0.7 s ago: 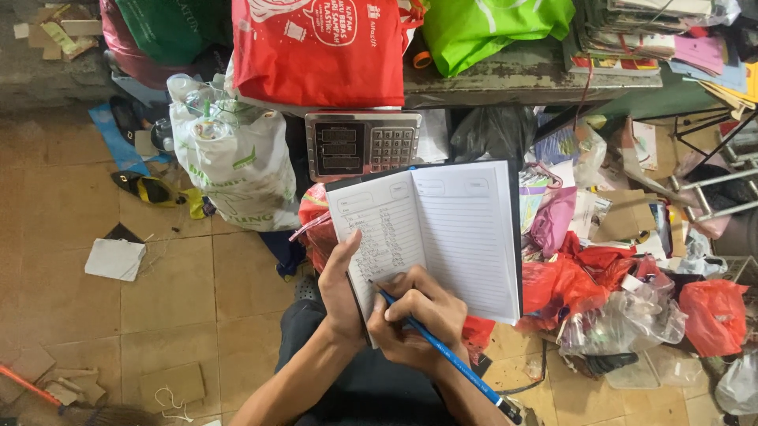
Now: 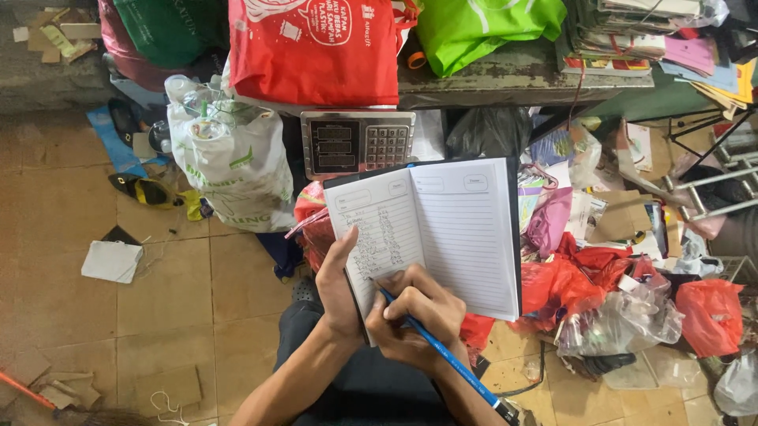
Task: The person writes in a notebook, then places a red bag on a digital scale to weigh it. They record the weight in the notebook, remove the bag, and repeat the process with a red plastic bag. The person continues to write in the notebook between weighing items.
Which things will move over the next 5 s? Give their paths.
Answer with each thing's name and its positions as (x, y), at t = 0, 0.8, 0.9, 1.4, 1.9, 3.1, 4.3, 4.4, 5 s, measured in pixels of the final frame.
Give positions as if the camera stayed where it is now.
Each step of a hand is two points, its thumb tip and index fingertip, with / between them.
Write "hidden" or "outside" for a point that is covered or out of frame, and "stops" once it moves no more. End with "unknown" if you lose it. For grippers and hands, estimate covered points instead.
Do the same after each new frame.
lined notebook with black cover: (423, 244) (427, 248) (426, 246) (426, 245) (425, 244) (419, 243) (370, 227) (363, 229) (352, 234)
blue pen: (442, 348) (451, 349) (451, 349) (449, 343) (444, 341) (441, 342) (402, 313) (387, 314) (368, 325)
left hand: (347, 232)/(383, 224) (351, 235)/(387, 230) (350, 234)/(385, 229) (351, 233)/(388, 226) (349, 230)/(385, 226) (340, 229)/(380, 223) (284, 215)/(338, 206) (277, 217)/(334, 210) (274, 228)/(334, 228)
right hand: (378, 295)/(398, 313) (390, 298)/(409, 314) (388, 298)/(409, 316) (387, 296)/(407, 311) (386, 290)/(404, 307) (387, 290)/(406, 308) (361, 272)/(363, 272) (349, 274)/(350, 274) (326, 283)/(331, 284)

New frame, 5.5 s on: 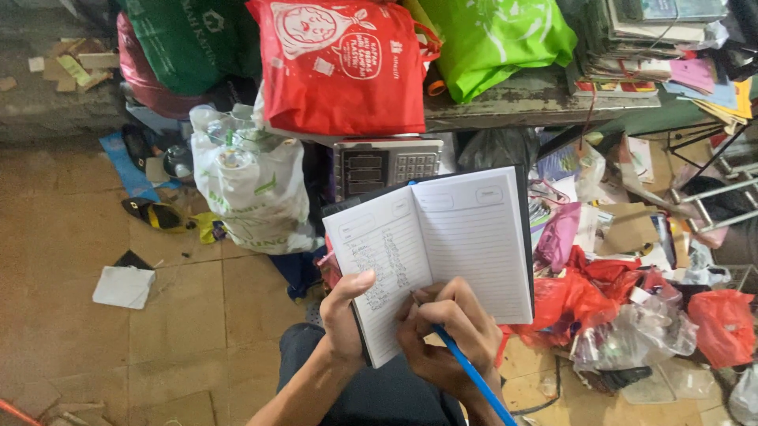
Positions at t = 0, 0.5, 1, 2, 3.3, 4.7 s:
lined notebook with black cover: (426, 259) (481, 260) (480, 251) (473, 262) (478, 268) (472, 266)
blue pen: (463, 361) (532, 356) (538, 347) (524, 361) (534, 373) (534, 369)
left hand: (363, 271)/(405, 258) (410, 257)/(449, 252) (407, 253)/(445, 245) (415, 273)/(449, 262) (395, 262)/(440, 255) (392, 262)/(436, 248)
right hand: (406, 314)/(423, 321) (463, 311)/(485, 320) (472, 300)/(496, 317) (459, 307)/(488, 333) (464, 318)/(490, 338) (460, 313)/(484, 334)

